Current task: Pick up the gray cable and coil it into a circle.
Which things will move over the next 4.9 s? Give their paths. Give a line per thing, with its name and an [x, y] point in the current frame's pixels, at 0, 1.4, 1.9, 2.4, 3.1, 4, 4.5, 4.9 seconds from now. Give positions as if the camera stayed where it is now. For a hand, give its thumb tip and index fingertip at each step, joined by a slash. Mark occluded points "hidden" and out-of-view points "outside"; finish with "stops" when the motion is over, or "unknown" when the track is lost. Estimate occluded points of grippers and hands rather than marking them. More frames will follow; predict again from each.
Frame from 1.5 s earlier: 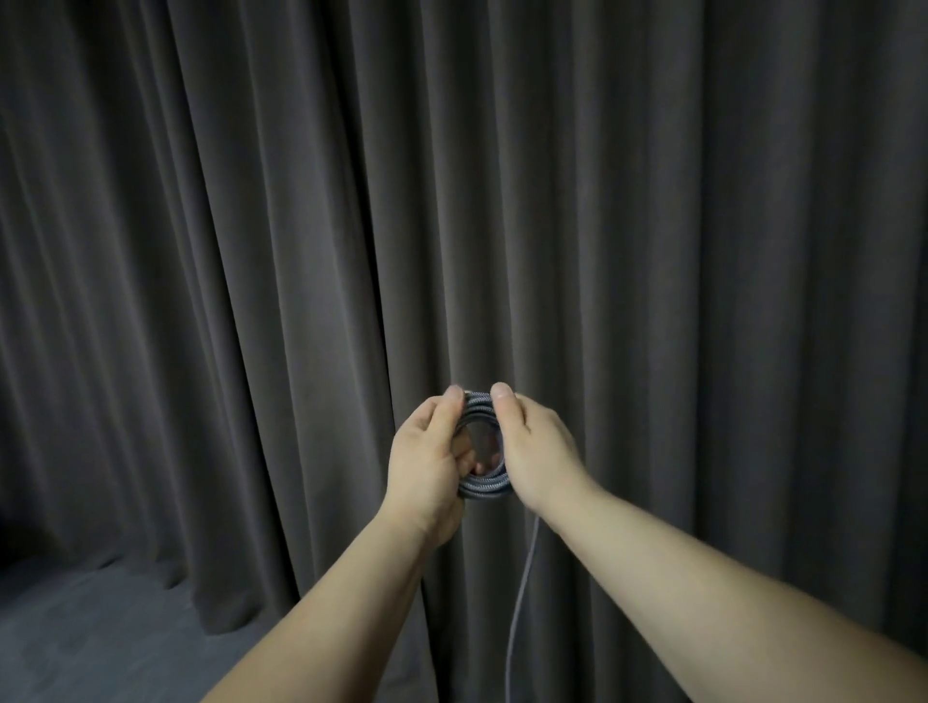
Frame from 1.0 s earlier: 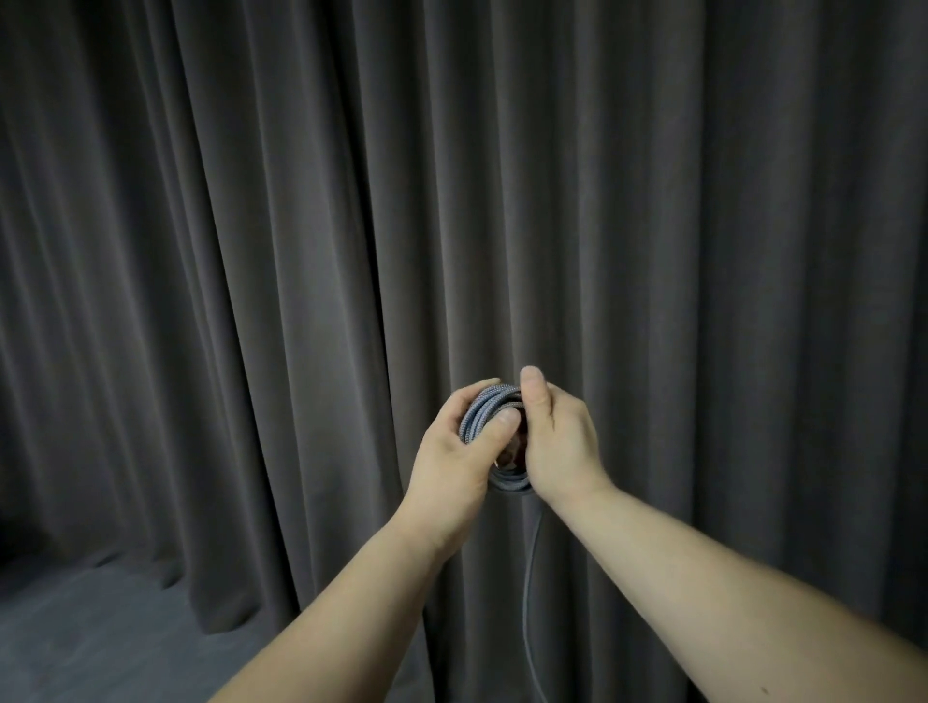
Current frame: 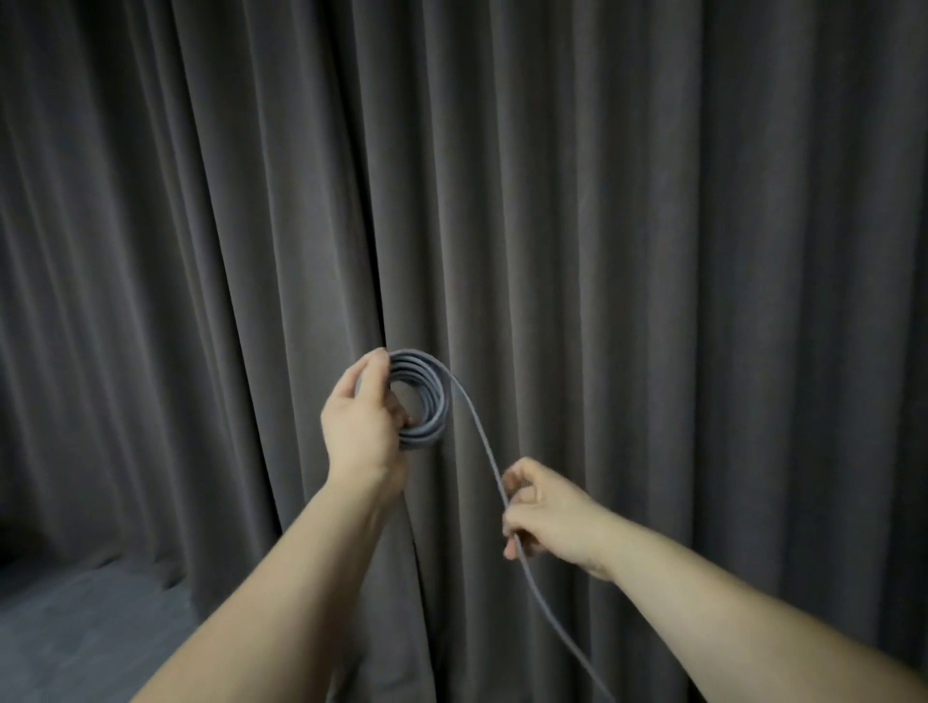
gray braided cable: [415, 399] [473, 463] [540, 411] [606, 412] [655, 396] [519, 442] [450, 472] [462, 478]
left hand: [381, 357]/[390, 353] [449, 412]/[463, 408] [513, 365]/[519, 362] [578, 366]/[600, 400] [638, 346]/[656, 375] [491, 385]/[511, 404] [429, 411]/[448, 441] [431, 409]/[465, 451]
right hand: [510, 523]/[503, 501] [493, 408]/[484, 409] [558, 380]/[535, 376] [624, 359]/[586, 389] [682, 341]/[635, 379] [503, 422]/[509, 414] [428, 441]/[460, 438] [446, 423]/[450, 418]

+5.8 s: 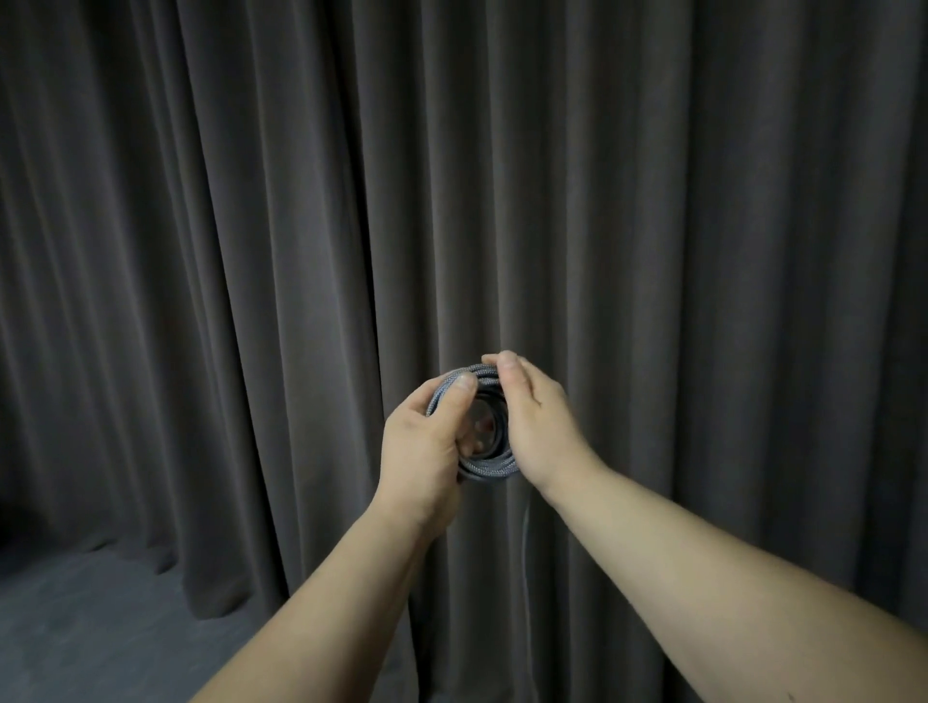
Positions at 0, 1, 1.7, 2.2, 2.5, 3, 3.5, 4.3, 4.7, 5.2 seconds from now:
gray braided cable: [478, 423] [408, 395] [486, 454] [495, 474] [505, 459] [510, 427] [506, 422] [471, 400] [428, 397] [483, 462]
left hand: [475, 378]/[485, 376] [389, 363]/[394, 378] [454, 395]/[487, 427] [494, 461]/[494, 436] [505, 444]/[507, 420] [508, 394]/[521, 392] [464, 362]/[521, 380] [433, 353]/[456, 350] [390, 353]/[412, 355] [491, 423]/[492, 412]
right hand: [499, 349]/[475, 376] [525, 452]/[518, 446] [459, 436]/[507, 429] [501, 434]/[497, 427] [508, 406]/[496, 405] [536, 356]/[515, 404] [544, 355]/[537, 403] [540, 380]/[546, 399] [542, 446]/[517, 418] [516, 393]/[522, 345]

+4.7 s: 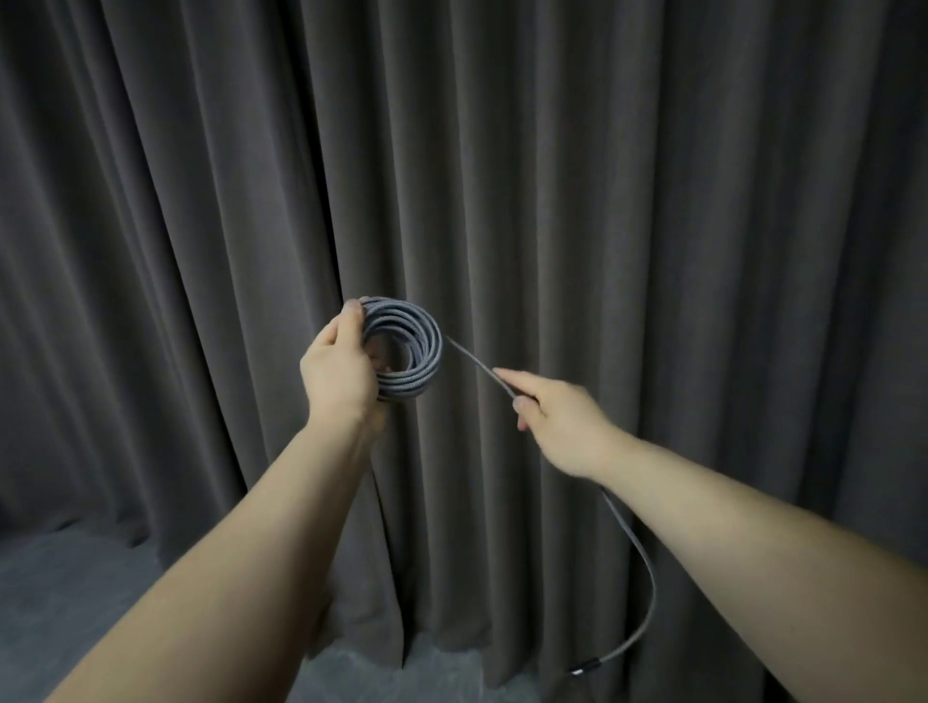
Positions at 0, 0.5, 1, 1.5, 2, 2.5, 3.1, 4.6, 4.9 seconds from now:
gray braided cable: [397, 349] [457, 413] [454, 403] [466, 388] [477, 382] [489, 385] [492, 382] [462, 403] [474, 407]
left hand: [353, 304]/[377, 306] [464, 373]/[464, 361] [451, 378]/[440, 336] [464, 362]/[453, 332] [469, 362]/[464, 366] [503, 372]/[485, 364] [507, 348]/[512, 312] [440, 357]/[467, 357] [450, 333]/[488, 358]
right hand: [516, 395]/[490, 368] [489, 341]/[494, 291] [502, 341]/[498, 356] [469, 369]/[464, 339] [488, 365]/[478, 344] [522, 309]/[519, 375] [516, 307]/[492, 373] [433, 396]/[484, 371] [449, 386]/[484, 376]

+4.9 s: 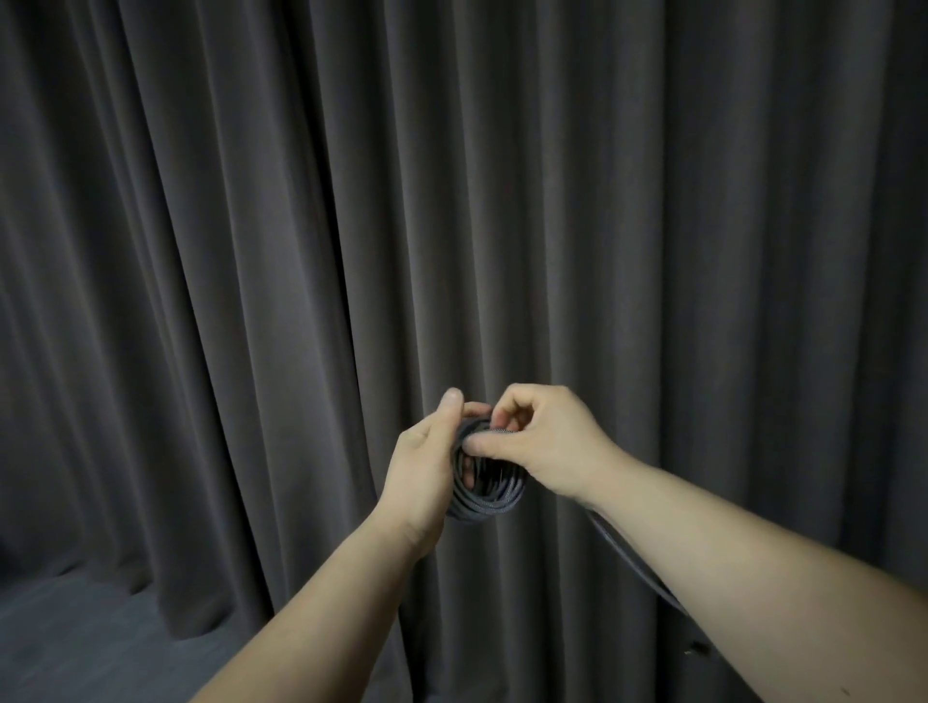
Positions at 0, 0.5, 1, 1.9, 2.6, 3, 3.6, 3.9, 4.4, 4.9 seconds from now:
gray braided cable: [487, 468] [501, 478] [502, 447] [500, 441] [430, 420] [450, 427] [419, 415] [411, 424] [478, 473] [509, 490]
left hand: [460, 389]/[501, 413] [477, 412]/[504, 423] [487, 388]/[487, 385] [501, 394]/[495, 401] [403, 377]/[405, 386] [429, 382]/[427, 390] [388, 367]/[388, 382] [389, 373]/[384, 389] [467, 421]/[461, 435] [472, 414]/[503, 452]
right hand: [460, 444]/[497, 433] [483, 411]/[510, 406] [514, 365]/[488, 416] [523, 360]/[497, 415] [546, 456]/[546, 460] [556, 425]/[553, 434] [525, 463]/[510, 453] [485, 506]/[486, 503] [462, 481]/[503, 421] [474, 482]/[486, 456]

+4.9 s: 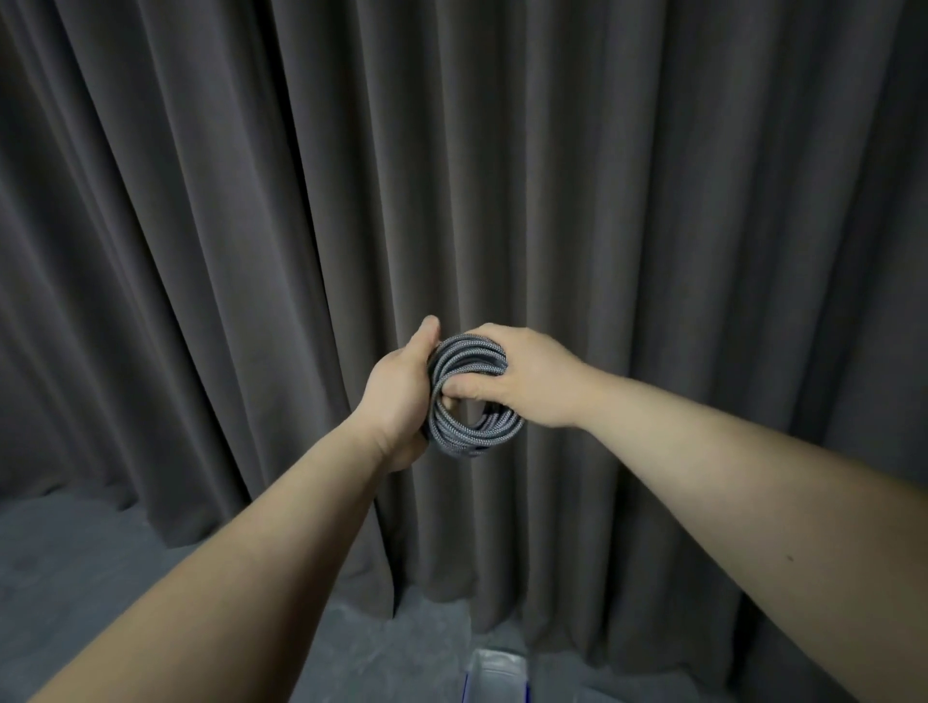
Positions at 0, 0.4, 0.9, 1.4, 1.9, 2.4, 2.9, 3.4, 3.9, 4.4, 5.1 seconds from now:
gray braided cable: [474, 394] [485, 360] [432, 344] [485, 363] [489, 376] [451, 338] [452, 338] [441, 329] [382, 309] [412, 336] [465, 342]
left hand: [437, 318]/[469, 357] [490, 356]/[485, 329] [405, 339]/[411, 323] [464, 355]/[463, 338] [471, 364]/[467, 349] [440, 338]/[429, 322] [461, 348]/[432, 327] [428, 328]/[410, 314] [367, 300]/[365, 284] [387, 328]/[380, 302] [465, 337]/[456, 344]
right hand: [436, 385]/[451, 363] [466, 326]/[496, 344] [510, 353]/[540, 364] [502, 280]/[503, 295] [489, 294]/[487, 316] [472, 344]/[469, 340] [437, 371]/[441, 332] [478, 348]/[452, 330] [475, 347]/[465, 347] [441, 307]/[458, 345] [494, 288]/[488, 310]

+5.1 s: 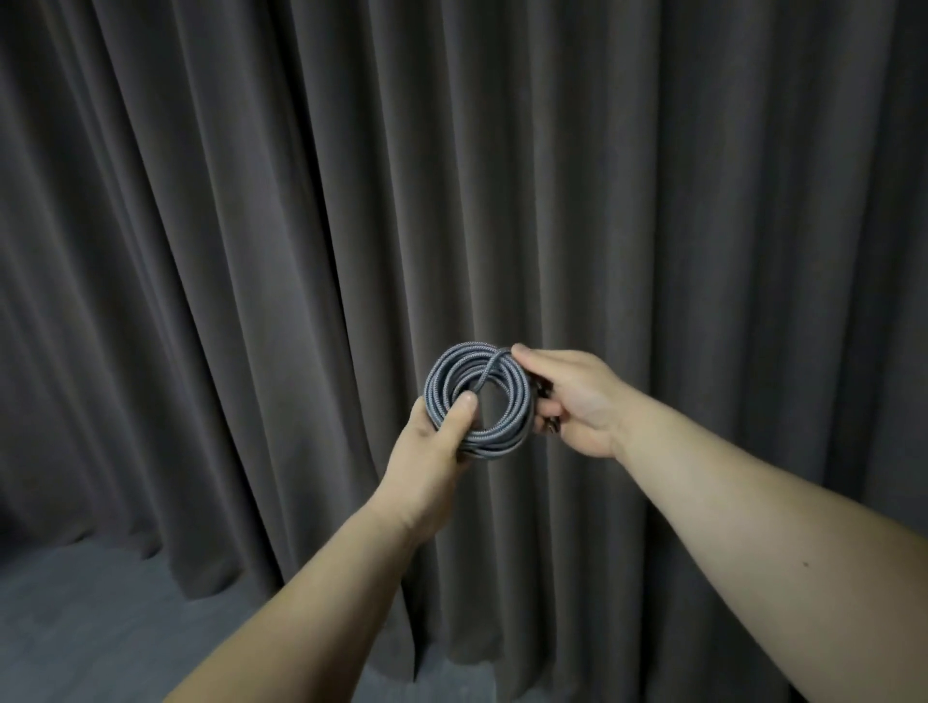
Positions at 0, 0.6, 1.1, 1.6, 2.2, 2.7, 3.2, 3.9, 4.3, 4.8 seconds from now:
gray braided cable: [480, 400] [471, 411] [447, 373] [482, 388] [496, 393] [476, 366] [495, 379] stops
left hand: [479, 396]/[471, 402] [483, 359]/[487, 362] [422, 331]/[431, 336] [430, 351]/[472, 357] [481, 390]/[498, 393] [484, 388]/[458, 406] [485, 385]/[501, 389] [466, 377]/[469, 384] [468, 384]/[467, 380] [474, 378]/[483, 373]
right hand: [505, 349]/[500, 370] [479, 340]/[496, 368] [444, 356]/[441, 355] [510, 373]/[487, 346] [517, 375]/[504, 341] [465, 376]/[463, 352] [488, 374]/[509, 331] [480, 392]/[494, 339] [475, 399]/[483, 341] [485, 383]/[494, 329]

